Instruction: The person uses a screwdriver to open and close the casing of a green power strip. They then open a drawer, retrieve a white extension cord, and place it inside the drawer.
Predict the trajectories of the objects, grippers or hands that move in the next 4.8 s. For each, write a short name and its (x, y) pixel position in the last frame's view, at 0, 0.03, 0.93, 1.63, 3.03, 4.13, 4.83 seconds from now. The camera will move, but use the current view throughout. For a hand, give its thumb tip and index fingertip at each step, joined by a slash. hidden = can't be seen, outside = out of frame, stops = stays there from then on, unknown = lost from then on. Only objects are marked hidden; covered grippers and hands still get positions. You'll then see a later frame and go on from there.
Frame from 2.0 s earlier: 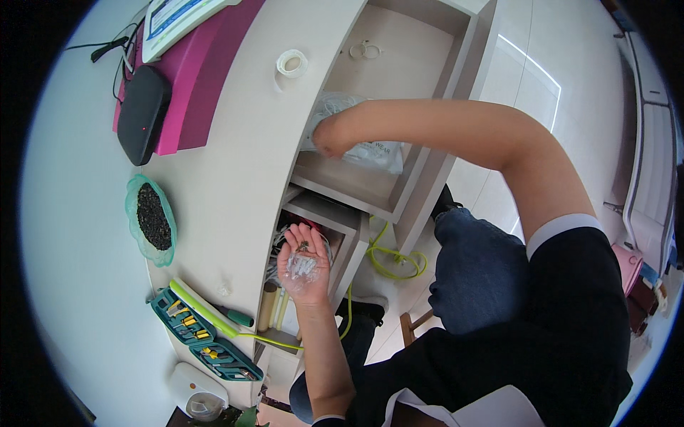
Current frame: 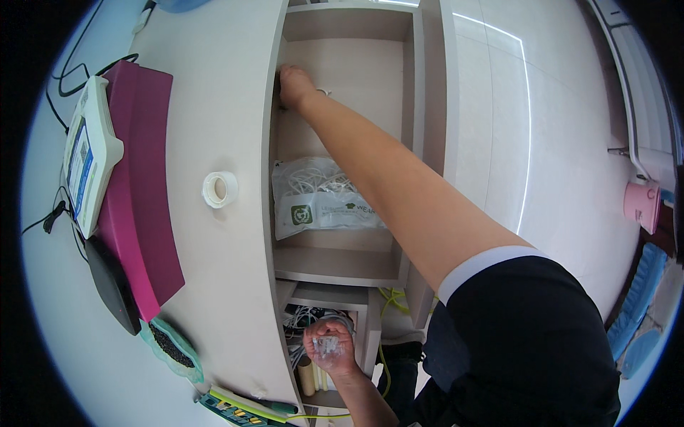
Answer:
handful of screws and clear plastic pieces: (328, 345) (328, 345) (325, 345) (327, 345) (330, 281) (333, 277) (330, 282)
left hand: (308, 331)/(310, 340) (308, 331)/(309, 340) (307, 331)/(307, 338) (308, 332)/(308, 337) (309, 254)/(313, 239) (308, 260)/(311, 247) (308, 261)/(310, 249)
right hand: (285, 87)/(284, 77) (286, 86)/(285, 76) (285, 113)/(282, 96) (283, 107)/(281, 104) (304, 109)/(296, 103) (308, 88)/(309, 85) (289, 100)/(289, 98)

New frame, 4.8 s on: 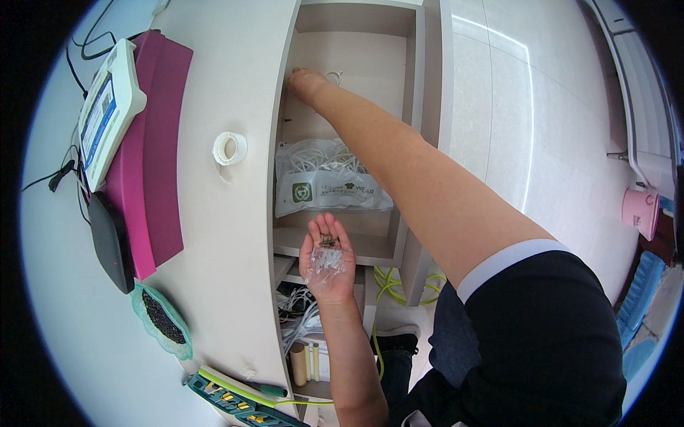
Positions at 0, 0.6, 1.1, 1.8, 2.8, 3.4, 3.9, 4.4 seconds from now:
handful of screws and clear plastic pieces: (327, 258) (330, 249) (326, 258) (327, 252) (332, 382) outside (337, 369) hidden
white plastic ring clamp: (332, 78) (332, 78) (332, 78) (332, 78) (347, 89) (341, 259) (382, 254) (427, 248)
left hand: (307, 236)/(309, 223) (308, 233)/(311, 221) (305, 238)/(307, 225) (307, 234)/(310, 212) (310, 370)/(309, 363) (290, 426)/(290, 425) (313, 368)/(322, 362) (282, 288)/(289, 271)
right hand: (296, 87)/(296, 86) (287, 122)/(285, 113) (295, 100)/(294, 92) (314, 184)/(317, 180) (339, 83)/(338, 78) (339, 250)/(336, 254) (312, 270)/(304, 257) (426, 262)/(414, 241)

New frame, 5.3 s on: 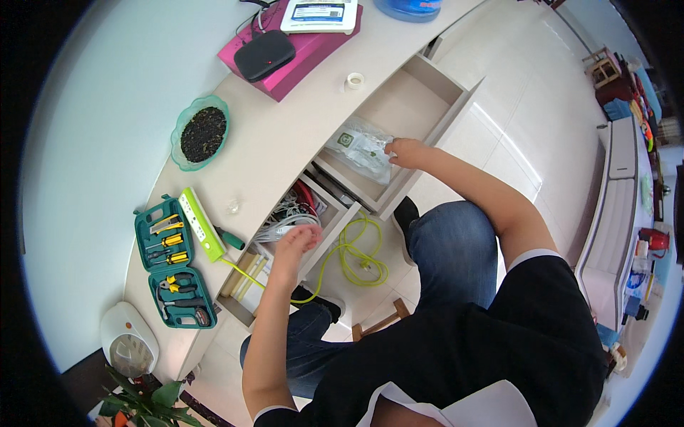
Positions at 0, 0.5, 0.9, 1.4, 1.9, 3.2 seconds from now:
plastic bag of white cables: (361, 148) (363, 158) (369, 157) (357, 164) stops
left hand: (308, 230)/(317, 228) (358, 280)/(357, 268) (353, 274)/(352, 267) (348, 280)/(347, 271) stops
right hand: (393, 162)/(389, 155) (383, 165)/(362, 140) (375, 164)/(362, 135) (364, 187)/(353, 154) (362, 183)/(350, 156) (370, 180)/(343, 168)

